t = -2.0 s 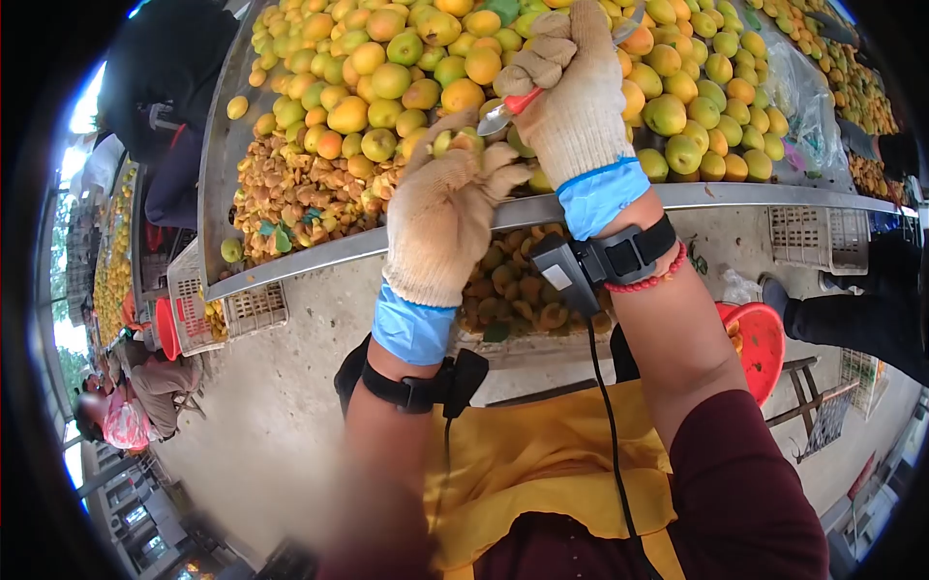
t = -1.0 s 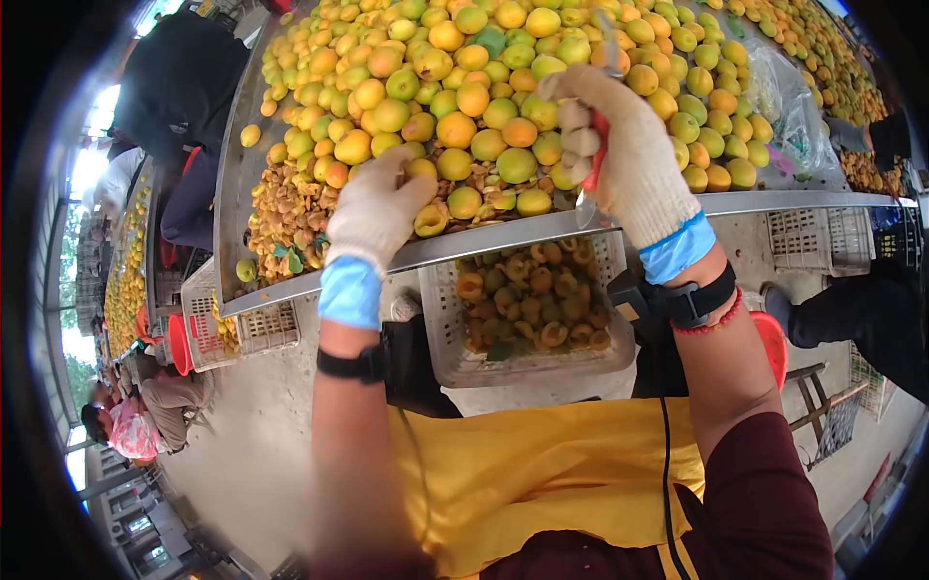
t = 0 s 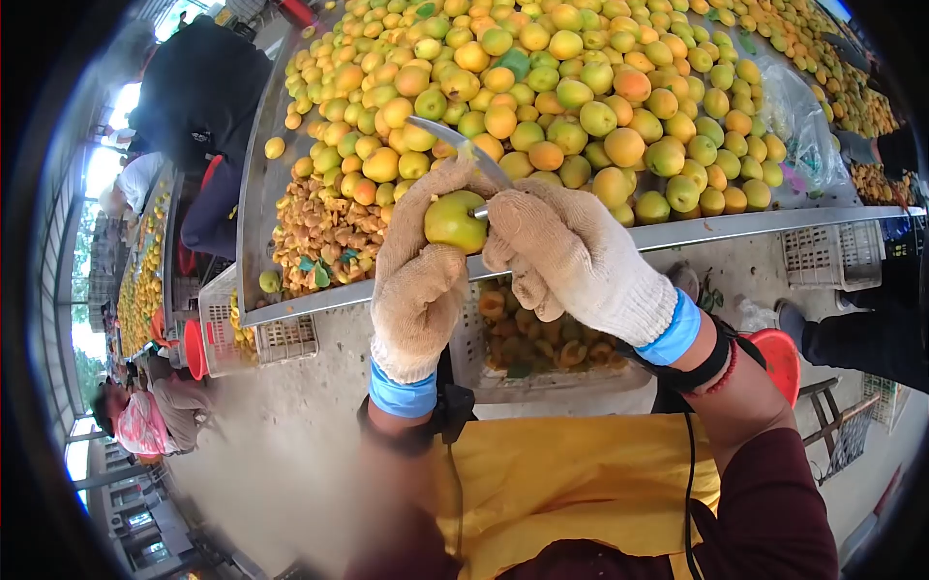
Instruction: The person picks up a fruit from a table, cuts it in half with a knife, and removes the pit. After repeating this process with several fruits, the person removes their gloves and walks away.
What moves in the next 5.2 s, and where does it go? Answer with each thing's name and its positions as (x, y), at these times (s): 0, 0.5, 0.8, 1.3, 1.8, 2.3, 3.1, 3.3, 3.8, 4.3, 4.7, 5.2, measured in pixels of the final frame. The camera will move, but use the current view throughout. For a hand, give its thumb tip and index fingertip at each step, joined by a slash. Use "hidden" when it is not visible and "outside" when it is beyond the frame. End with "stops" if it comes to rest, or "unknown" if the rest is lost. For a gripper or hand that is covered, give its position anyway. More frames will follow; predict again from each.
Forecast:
curved knife with red handle: (496, 177) (483, 206) (469, 213) (481, 213) (461, 261) (459, 268) (453, 298) (445, 275) (462, 260) (485, 232) (483, 227) (489, 221)
green-yellow apricot: (456, 222) (446, 252) (452, 261) (402, 234) (395, 244) (393, 256) (382, 272) (390, 261) (405, 223) (441, 213) (427, 198) (442, 190)
left hand: (446, 258)/(463, 163) (443, 284)/(464, 199) (418, 236)/(445, 198) (326, 212)/(423, 160) (305, 227)/(416, 164) (296, 233)/(430, 189) (273, 264)/(398, 173) (282, 245)/(395, 169) (393, 224)/(424, 163) (417, 209)/(449, 164) (409, 192)/(440, 162) (417, 183)/(444, 157)
right hand: (499, 200)/(494, 242) (472, 240)/(464, 243) (466, 241)/(484, 294) (476, 251)/(474, 279) (447, 296)/(461, 310) (441, 304)/(467, 323) (433, 332)/(451, 313) (431, 316)/(440, 300) (444, 295)/(462, 301) (466, 266)/(496, 294) (468, 265)/(504, 283) (476, 258)/(502, 221)

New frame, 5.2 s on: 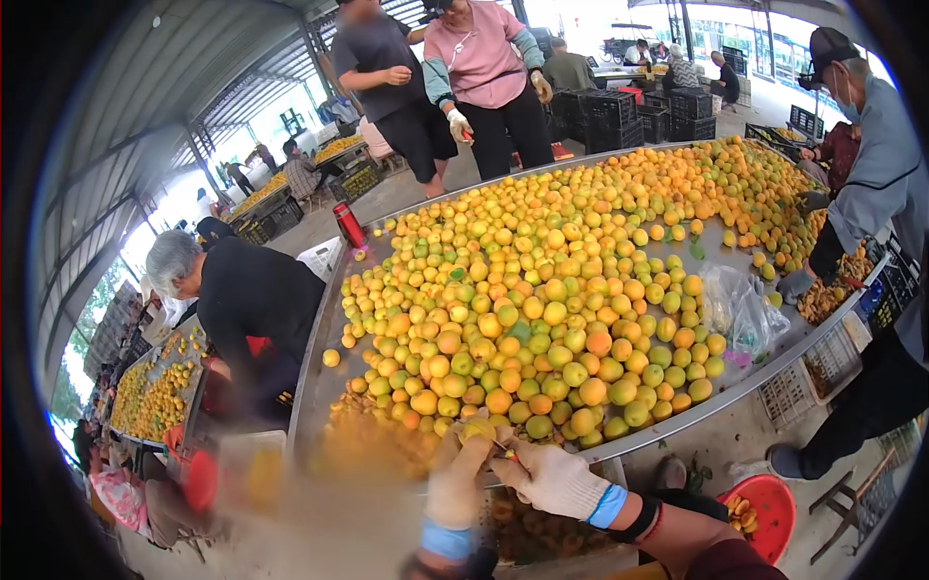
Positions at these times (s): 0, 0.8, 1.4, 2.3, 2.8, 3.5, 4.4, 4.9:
curved knife with red handle: (502, 449) (501, 452) (506, 453) (506, 463) (502, 459) (498, 445) (612, 357) (645, 348)
green-yellow apricot: (478, 434) (480, 432) (486, 434) (489, 444) (483, 437) (473, 441) (510, 404) (533, 379)
left hand: (467, 431)/(478, 415) (467, 429)/(489, 417) (469, 428)/(485, 413) (476, 433)/(491, 419) (469, 430)/(488, 428) (454, 429)/(483, 414) (530, 355)/(519, 339) (550, 386)/(550, 380)
right hand: (495, 468)/(509, 449) (494, 466)/(507, 455) (497, 467)/(507, 434) (498, 471)/(513, 456) (497, 469)/(502, 452) (489, 459)/(502, 477) (600, 353)/(593, 382) (617, 345)/(608, 372)

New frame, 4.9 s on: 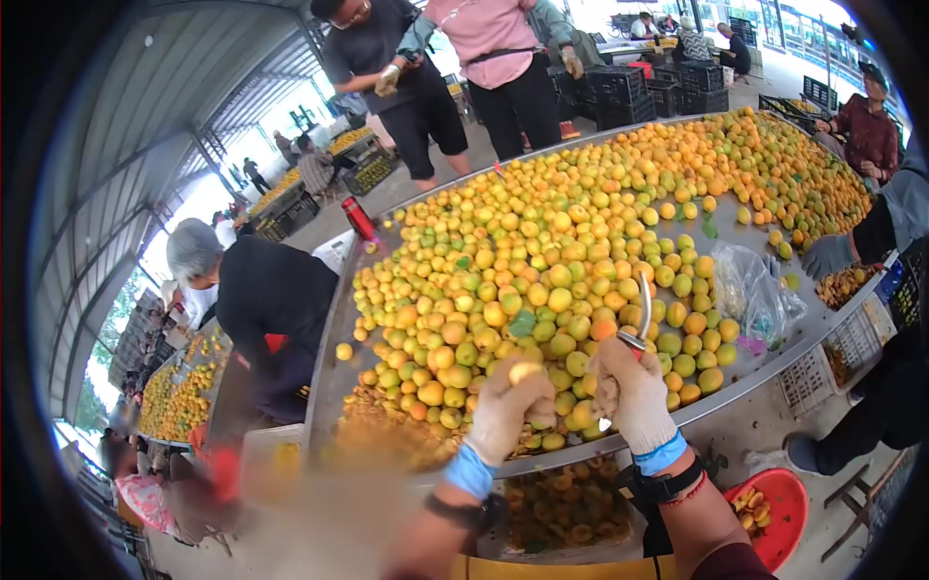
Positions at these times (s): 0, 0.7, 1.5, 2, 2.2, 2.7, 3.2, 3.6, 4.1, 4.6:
curved knife with red handle: (639, 342) (642, 376) (618, 388) (590, 394) (606, 376) (598, 361) (527, 371) (564, 349) (528, 361) (555, 363)
green-yellow apricot: (524, 374) (557, 470) (554, 477) hidden hidden hidden hidden hidden (473, 382) (486, 440)
left hand: (540, 381)/(543, 374) (532, 444)/(568, 446) (531, 456)/(556, 459) (526, 461)/(533, 474) (534, 446)/(541, 459) (517, 413)/(536, 424) (502, 406)/(520, 425) (503, 396)/(519, 410) (480, 382)/(484, 368) (480, 435)/(492, 419)
right hand: (609, 340)/(599, 368) (620, 362)/(596, 400) (581, 396)/(563, 398) (553, 404)/(551, 429) (580, 366)/(570, 407) (579, 343)/(569, 376) (510, 360)/(502, 383) (541, 337)/(533, 367) (511, 373)/(510, 380) (542, 368)/(547, 366)

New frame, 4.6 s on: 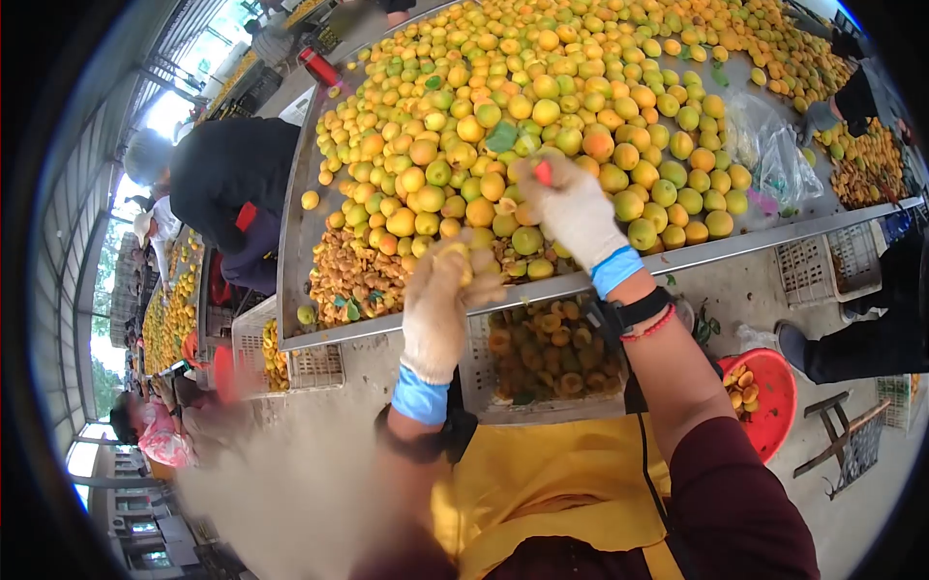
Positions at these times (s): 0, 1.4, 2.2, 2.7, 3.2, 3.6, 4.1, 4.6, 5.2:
curved knife with red handle: (541, 170) (611, 162) (611, 158) (578, 180) (558, 203) (560, 202) (559, 200) (555, 205) (562, 190)
orange-yellow apricot: hidden hidden hidden (445, 212) (516, 243) (485, 244) (500, 253) (502, 262) (478, 221)
left hand: (449, 256)/(465, 237) (490, 237)/(465, 215) (485, 227)/(456, 208) (430, 200)/(443, 186) (499, 214)/(523, 203) (458, 221)/(498, 212) (468, 226)/(514, 222) (474, 237)/(515, 230) (431, 206)/(491, 188)
right hand: (525, 174)/(531, 175) (598, 175)/(596, 199) (595, 167)/(590, 193) (570, 188)/(565, 218) (548, 217)/(551, 242) (549, 213)/(556, 246) (550, 211)/(550, 241) (544, 219)/(548, 248) (563, 193)/(546, 234)

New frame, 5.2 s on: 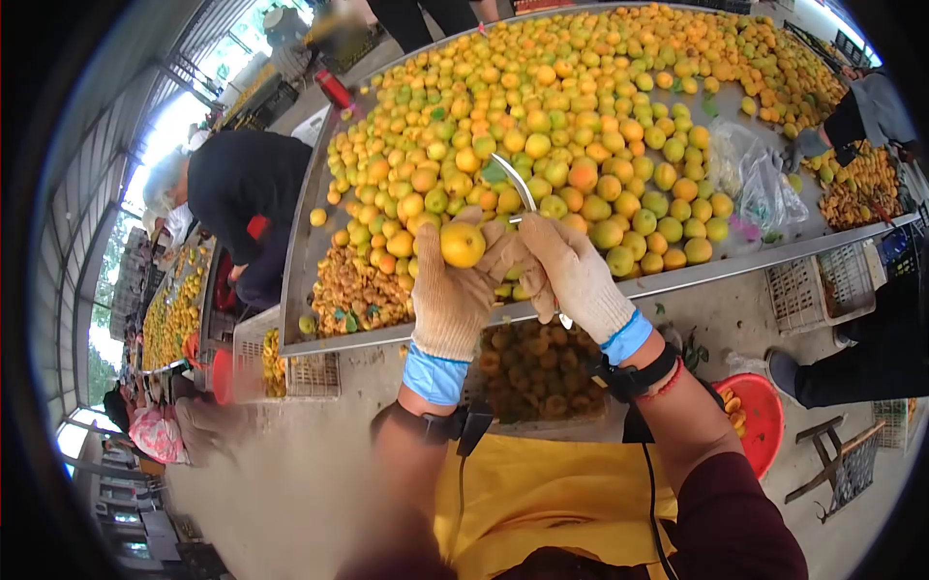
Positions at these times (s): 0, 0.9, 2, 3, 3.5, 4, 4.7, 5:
curved knife with red handle: (531, 217) (494, 268) (493, 266) (485, 278) (481, 276) (489, 266) (499, 259) (491, 262)
left hand: (421, 229)/(475, 215) (419, 249)/(469, 230) (391, 224)/(475, 206) (447, 247)/(462, 226) (440, 237)/(467, 224) (452, 231)/(470, 219) (456, 208)/(480, 203) (436, 208)/(478, 198)
right hand: (529, 220)/(518, 256) (471, 276)/(495, 263) (482, 277)/(497, 298) (471, 295)/(493, 309) (468, 294)/(489, 301) (475, 283)/(491, 297) (480, 273)/(499, 306) (475, 280)/(500, 293)

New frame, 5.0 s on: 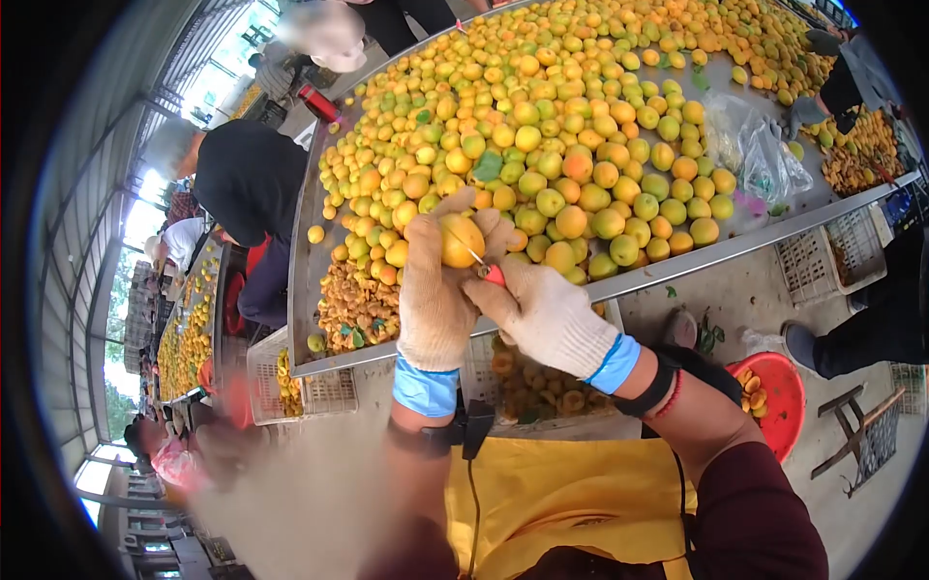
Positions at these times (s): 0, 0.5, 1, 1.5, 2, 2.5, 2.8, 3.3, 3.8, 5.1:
curved knife with red handle: (486, 268) (484, 272) (482, 270) (483, 270) (482, 273) (474, 285) (465, 286) (454, 294) (448, 298) hidden
orange-yellow apricot: (459, 241) (441, 244) (450, 248) (456, 241) (459, 252) (453, 261) (442, 264) (421, 279) (419, 281) (428, 296)
left hand: (420, 220)/(466, 202) (422, 232)/(459, 223) (411, 233)/(460, 225) (432, 227)/(477, 225) (431, 229)/(480, 228) (438, 239)/(460, 227) (435, 257)/(454, 244) (420, 268)/(436, 268) (421, 272)/(433, 270) (433, 306)/(431, 282)
right hand: (471, 289)/(500, 299) (471, 292)/(493, 310) (470, 294)/(493, 322) (479, 291)/(490, 301) (478, 291)/(491, 299) (467, 304)/(491, 303) (456, 304)/(479, 309) (444, 311)/(467, 309) (438, 320)/(459, 327) (430, 317)/(424, 272)

